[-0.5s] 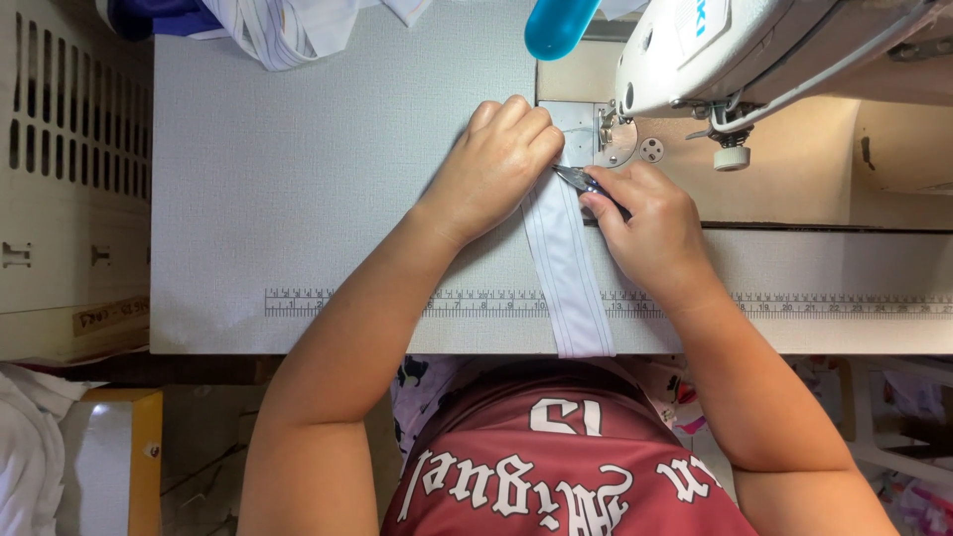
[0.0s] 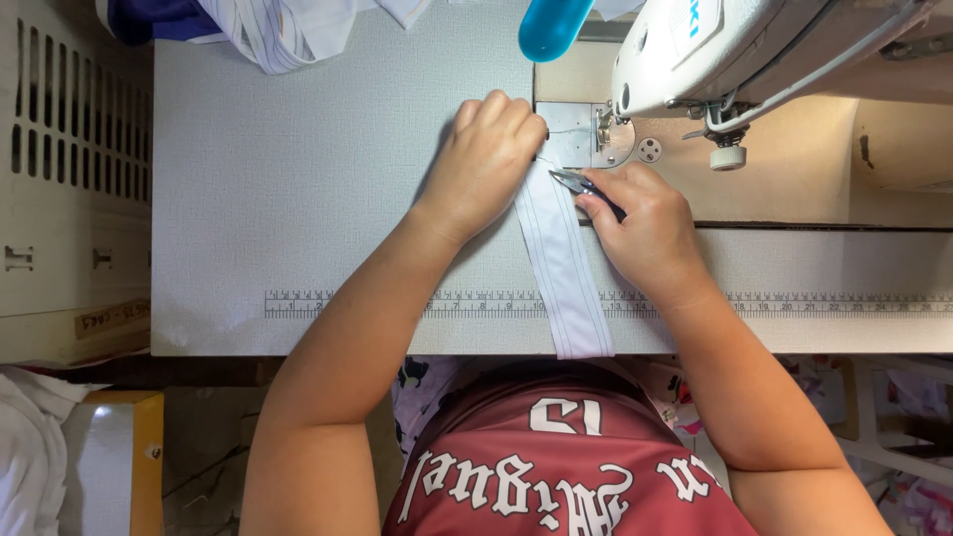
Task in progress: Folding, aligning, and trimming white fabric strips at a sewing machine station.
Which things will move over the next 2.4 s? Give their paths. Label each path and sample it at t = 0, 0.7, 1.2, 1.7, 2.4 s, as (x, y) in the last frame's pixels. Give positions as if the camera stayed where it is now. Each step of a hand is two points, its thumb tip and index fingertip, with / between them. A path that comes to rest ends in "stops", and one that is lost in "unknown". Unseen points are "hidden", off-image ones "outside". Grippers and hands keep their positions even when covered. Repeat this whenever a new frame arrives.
dark-handled metal thread snips: (582, 186) (582, 180) (577, 176) (580, 173) (574, 167)
left hand: (524, 143)/(528, 143) (543, 140)/(534, 147) (552, 138)/(540, 143) (552, 139)/(538, 143) (544, 139)/(540, 141)

